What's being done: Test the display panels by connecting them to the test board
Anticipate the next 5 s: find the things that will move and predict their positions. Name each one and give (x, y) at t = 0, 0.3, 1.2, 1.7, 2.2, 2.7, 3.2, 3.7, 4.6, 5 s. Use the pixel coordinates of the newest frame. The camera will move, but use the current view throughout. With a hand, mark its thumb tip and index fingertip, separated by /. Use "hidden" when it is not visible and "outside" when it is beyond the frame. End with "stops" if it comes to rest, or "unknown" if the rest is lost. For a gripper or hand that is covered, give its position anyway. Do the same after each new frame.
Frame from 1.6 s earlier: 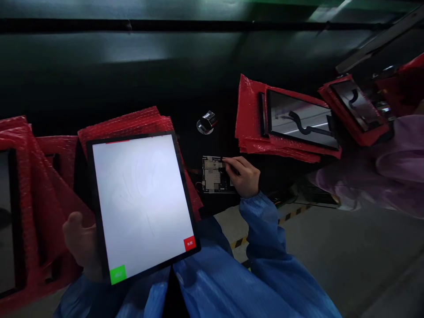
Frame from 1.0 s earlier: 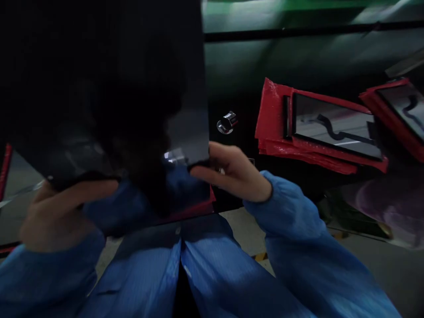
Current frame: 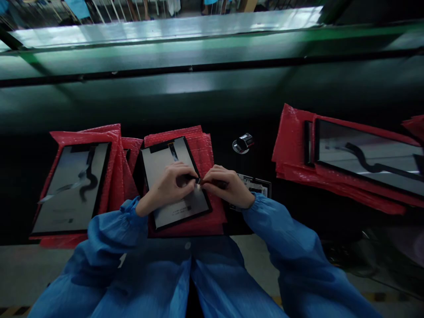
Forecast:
red bubble-wrap sleeve: (76, 190) (76, 190) (76, 190) (76, 190) (76, 190) (76, 190) (76, 190) (76, 190) (69, 193) (68, 187)
orange test flex cable: (204, 184) (202, 183) (199, 176) (199, 176) (199, 176) (199, 176) (199, 176) (197, 176) (202, 171) (209, 163)
left hand: (194, 179)/(199, 182) (196, 182)/(195, 186) (148, 193)/(149, 195) (148, 180)/(144, 172) (148, 173)/(141, 165) (145, 171)/(139, 160) (148, 169)/(148, 165) (140, 175)/(143, 180) (35, 177)/(34, 178) (77, 186)/(77, 172)
right hand: (202, 186)/(202, 187) (198, 184)/(199, 188) (236, 137)/(234, 135) (240, 134)/(239, 129) (207, 159)/(209, 145) (200, 165)/(206, 147) (209, 156)/(205, 152) (203, 177)/(211, 173) (209, 177)/(213, 186) (214, 167)/(215, 176)

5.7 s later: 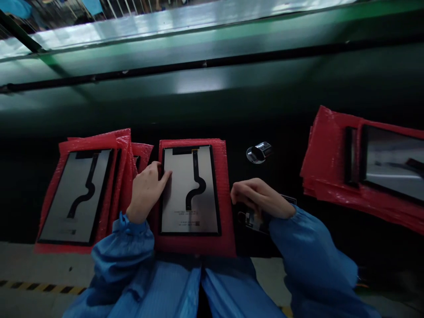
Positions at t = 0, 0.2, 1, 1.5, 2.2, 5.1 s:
tablet display panel: (190, 190) (190, 190) (207, 172) (179, 189) (182, 198) hidden
tablet display panel: (76, 196) (76, 196) (76, 196) (76, 196) (76, 196) (179, 206)
red bubble-wrap sleeve: (194, 196) (194, 196) (206, 176) (183, 196) (184, 206) hidden
red bubble-wrap sleeve: (78, 197) (78, 197) (78, 197) (78, 197) (78, 197) (175, 209)
orange test flex cable: (234, 195) (226, 197) hidden hidden (217, 205) (271, 217)
left hand: (168, 169)/(161, 165) (166, 170)/(160, 168) (208, 227)/(196, 178) (168, 217)/(163, 184) (163, 248)/(182, 222) (175, 226)/(184, 224)
right hand: (231, 183)/(234, 204) (219, 194)/(221, 197) (213, 193)/(219, 196) (211, 192)/(220, 196) (199, 284)/(190, 269) (262, 218)/(248, 202)

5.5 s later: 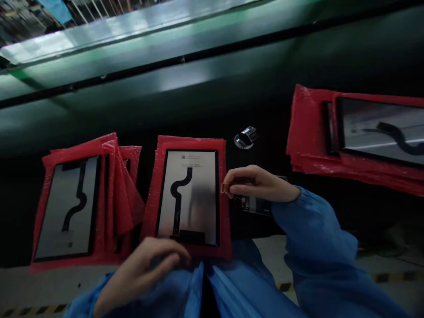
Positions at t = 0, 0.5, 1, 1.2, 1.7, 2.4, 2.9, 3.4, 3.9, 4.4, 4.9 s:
orange test flex cable: (225, 189) (224, 189) (223, 186) (223, 186) (224, 186) (215, 194) (212, 193) (213, 194) (212, 197) (211, 205) (226, 182)
left hand: (179, 256)/(190, 259) (175, 177)/(177, 190) (189, 196)/(181, 194) (187, 206)/(183, 199) (177, 206)/(163, 175) (169, 228)/(203, 255) (202, 191)/(206, 192) (198, 188)/(201, 189) (201, 193)/(203, 199) (207, 195)/(210, 200) (149, 210)/(149, 206)
right hand: (227, 190)/(225, 193) (223, 187)/(222, 190) (221, 184)/(219, 187) (219, 183)/(218, 186) (219, 181)/(219, 187) (216, 187)/(213, 192) (212, 189)/(210, 190) (212, 189)/(212, 191) (211, 189)/(212, 193) (212, 198)/(212, 200) (220, 208)/(221, 185)

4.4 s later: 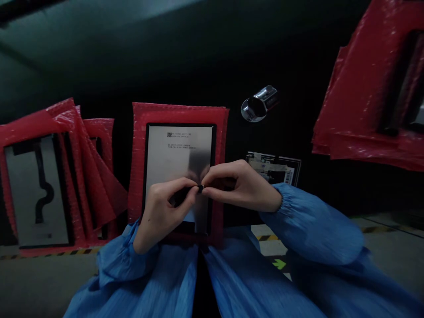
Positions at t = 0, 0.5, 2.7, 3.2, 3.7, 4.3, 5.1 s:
tablet display panel: (179, 178) (179, 178) hidden hidden (171, 203) (167, 205) (169, 201)
orange test flex cable: (204, 188) (223, 162) (223, 162) (223, 162) hidden hidden hidden
left hand: (196, 187)/(200, 192) (126, 204)/(129, 196) unknown
right hand: (201, 192)/(202, 193) (211, 205)/(214, 177) (280, 166)/(273, 163) (280, 165)/(273, 162) (208, 239)/(210, 186) (191, 237)/(200, 183) (174, 248)/(202, 181)

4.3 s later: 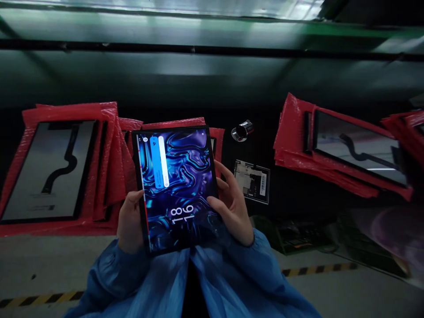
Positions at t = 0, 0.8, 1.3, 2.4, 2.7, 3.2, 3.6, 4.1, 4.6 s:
tablet display panel: (177, 189) (178, 188) (178, 189) (179, 190) (181, 190) (185, 196) (188, 201) (193, 203) (191, 200)
clear protective film: hidden hidden hidden hidden hidden (186, 199) (195, 171) (184, 216) (174, 235)
left hand: (150, 200)/(145, 196) (143, 195)/(141, 197) (150, 198)/(145, 199) (147, 194)/(147, 197) (148, 193)/(161, 191) unknown
right hand: (206, 195)/(214, 161) (191, 206)/(215, 159) (192, 198)/(216, 157) (213, 194)/(242, 152) (192, 208)/(230, 154) (232, 145)/(225, 137) (206, 182)/(217, 188) (230, 282)/(249, 285) (247, 303)/(265, 298)

